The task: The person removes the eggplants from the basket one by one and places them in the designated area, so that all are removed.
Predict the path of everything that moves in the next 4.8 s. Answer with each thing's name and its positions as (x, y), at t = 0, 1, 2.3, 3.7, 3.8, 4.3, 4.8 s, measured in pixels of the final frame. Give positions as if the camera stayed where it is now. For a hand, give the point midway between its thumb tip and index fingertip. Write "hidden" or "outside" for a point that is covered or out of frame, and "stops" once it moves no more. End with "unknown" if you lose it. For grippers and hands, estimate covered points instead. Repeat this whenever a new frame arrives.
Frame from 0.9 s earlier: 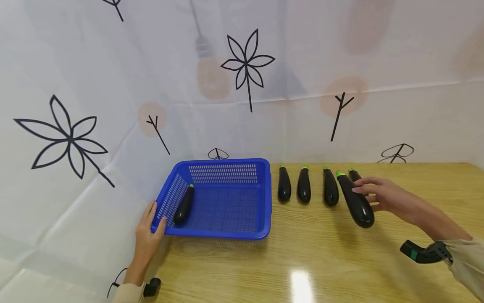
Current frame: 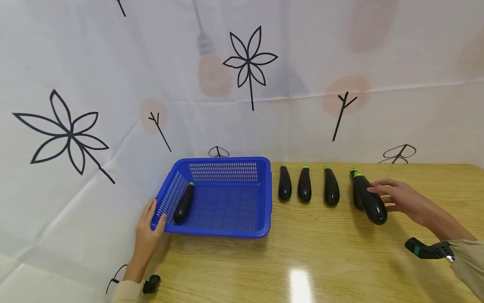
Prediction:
dark toy eggplant: (371, 199) (381, 191) stops
right hand: (379, 189) (390, 180) (392, 172) (305, 165) (298, 165) (276, 171) (259, 175)

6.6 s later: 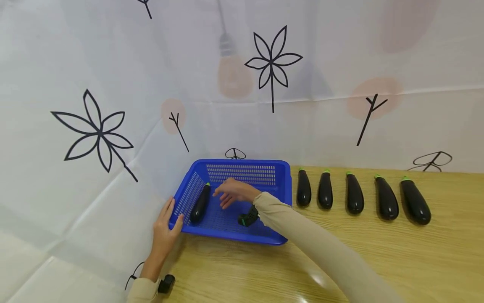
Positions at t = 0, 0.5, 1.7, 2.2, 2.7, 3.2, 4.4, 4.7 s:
dark toy eggplant: (200, 205) (200, 205) (201, 200) (208, 194) (220, 192) (236, 189) (279, 189) (290, 190)
right hand: (221, 196) (212, 201) (204, 199) (212, 194) (223, 191) (239, 189) (286, 182) (297, 182)

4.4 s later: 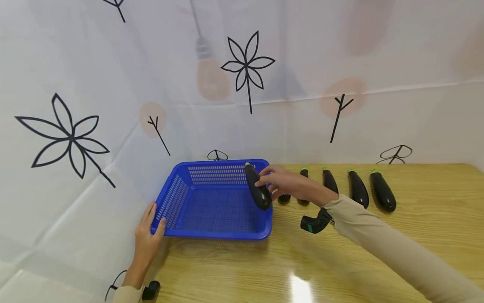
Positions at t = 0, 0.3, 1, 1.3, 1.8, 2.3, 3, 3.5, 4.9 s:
dark toy eggplant: (258, 187) (268, 187) (293, 184) (305, 182) (324, 182) (343, 181) (368, 183) (381, 185) hidden
right hand: (264, 180) (275, 179) (301, 176) (315, 173) (334, 174) (353, 176) (381, 178) (392, 177) unknown

